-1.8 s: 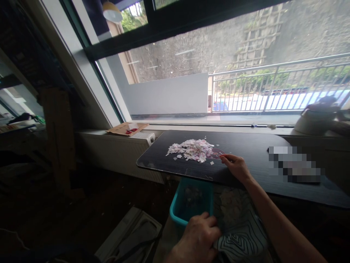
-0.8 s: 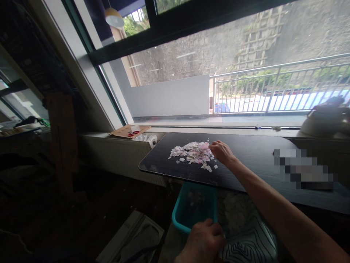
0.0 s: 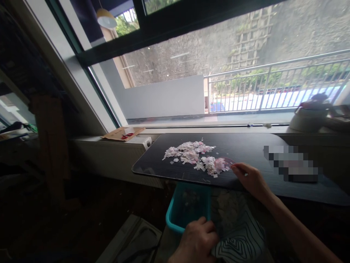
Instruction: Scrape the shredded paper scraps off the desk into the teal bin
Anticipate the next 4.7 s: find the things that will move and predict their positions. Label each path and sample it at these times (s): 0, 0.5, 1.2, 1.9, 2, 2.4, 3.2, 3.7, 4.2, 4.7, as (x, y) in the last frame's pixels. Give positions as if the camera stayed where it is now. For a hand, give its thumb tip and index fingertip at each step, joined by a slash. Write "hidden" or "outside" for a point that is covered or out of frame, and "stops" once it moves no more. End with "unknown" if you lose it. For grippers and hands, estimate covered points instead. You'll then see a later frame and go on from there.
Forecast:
pink transparent protractor: (223, 164) (223, 165) (226, 167) (229, 165) (226, 164) (223, 166) (231, 168) (226, 166) (230, 166) (232, 167)
left hand: (216, 255)/(211, 247) (215, 252)/(214, 250) (215, 248)/(216, 249) stops
right hand: (233, 167)/(231, 169) (232, 169)/(228, 166) (237, 171)/(232, 170) (239, 168)/(235, 167) (238, 167)/(234, 166) (233, 169)/(229, 169) (242, 169)/(237, 170) (237, 169)/(233, 169) (241, 168)/(236, 168) (243, 169)/(238, 169)

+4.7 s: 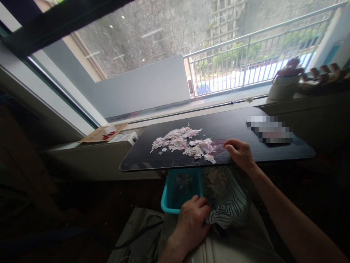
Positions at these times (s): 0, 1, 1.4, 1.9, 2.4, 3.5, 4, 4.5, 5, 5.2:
pink transparent protractor: (218, 147) (217, 150) (216, 150) (218, 152) (241, 151) (219, 149) (220, 151) (210, 146) (212, 149) (200, 148)
right hand: (227, 146)/(223, 147) (227, 147)/(224, 150) (225, 148)/(222, 150) (226, 148)/(223, 150) (252, 152)/(250, 152) (227, 148)/(224, 149) (228, 148)/(225, 151) (219, 147)/(218, 148) (221, 152)/(220, 152) (209, 151)/(209, 155)

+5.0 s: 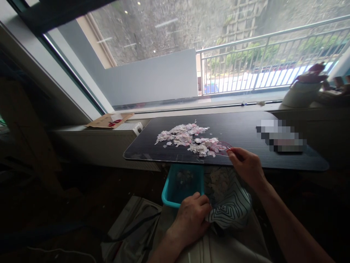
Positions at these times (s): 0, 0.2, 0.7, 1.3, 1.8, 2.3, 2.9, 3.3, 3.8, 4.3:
pink transparent protractor: (219, 148) (206, 146) (210, 149) (208, 154) (209, 153) (210, 153) (212, 151) (208, 152) (208, 154) (202, 160)
right hand: (228, 153)/(226, 152) (215, 150)/(214, 154) (220, 156)/(217, 157) (218, 159)/(216, 161) (219, 159)/(216, 160) (219, 158)/(217, 159) (220, 157)/(218, 157) (219, 158)/(216, 158) (217, 161)/(215, 160) (215, 163)/(212, 164)

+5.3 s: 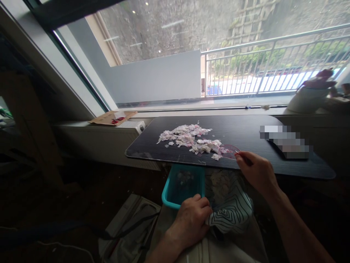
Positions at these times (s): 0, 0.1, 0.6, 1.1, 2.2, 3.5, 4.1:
pink transparent protractor: (228, 152) (228, 152) (227, 150) (222, 149) (236, 152) (226, 149) (238, 153)
right hand: (237, 156)/(235, 156) (236, 157)/(235, 157) (235, 155)/(233, 155) (230, 153)/(228, 153) (244, 156)/(242, 156) (233, 154)/(231, 154) (247, 158)/(246, 159)

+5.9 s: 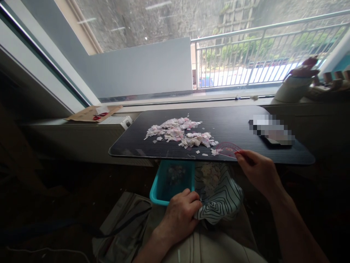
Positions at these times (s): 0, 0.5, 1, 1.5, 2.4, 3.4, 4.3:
pink transparent protractor: (227, 150) (229, 152) (235, 147) (219, 150) (207, 147) (199, 153) (198, 144)
right hand: (238, 156)/(236, 155) (238, 158)/(236, 157) (243, 153)/(242, 151) (228, 157)/(225, 155) (214, 150)/(212, 150) (208, 156)/(207, 157) (207, 152)/(205, 152)

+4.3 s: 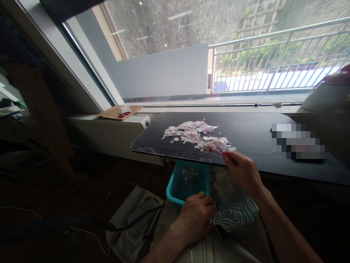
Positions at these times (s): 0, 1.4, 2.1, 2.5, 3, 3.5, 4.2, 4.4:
pink transparent protractor: (214, 148) (216, 146) (218, 144) (232, 150) (241, 153) (245, 156) (243, 154) (237, 152)
right hand: (224, 157)/(221, 157) (224, 153)/(221, 154) (226, 152)/(223, 152) (242, 155)/(239, 154) (251, 158)/(248, 158) (255, 162)/(253, 162) (251, 158)/(248, 160) (247, 157)/(243, 159)

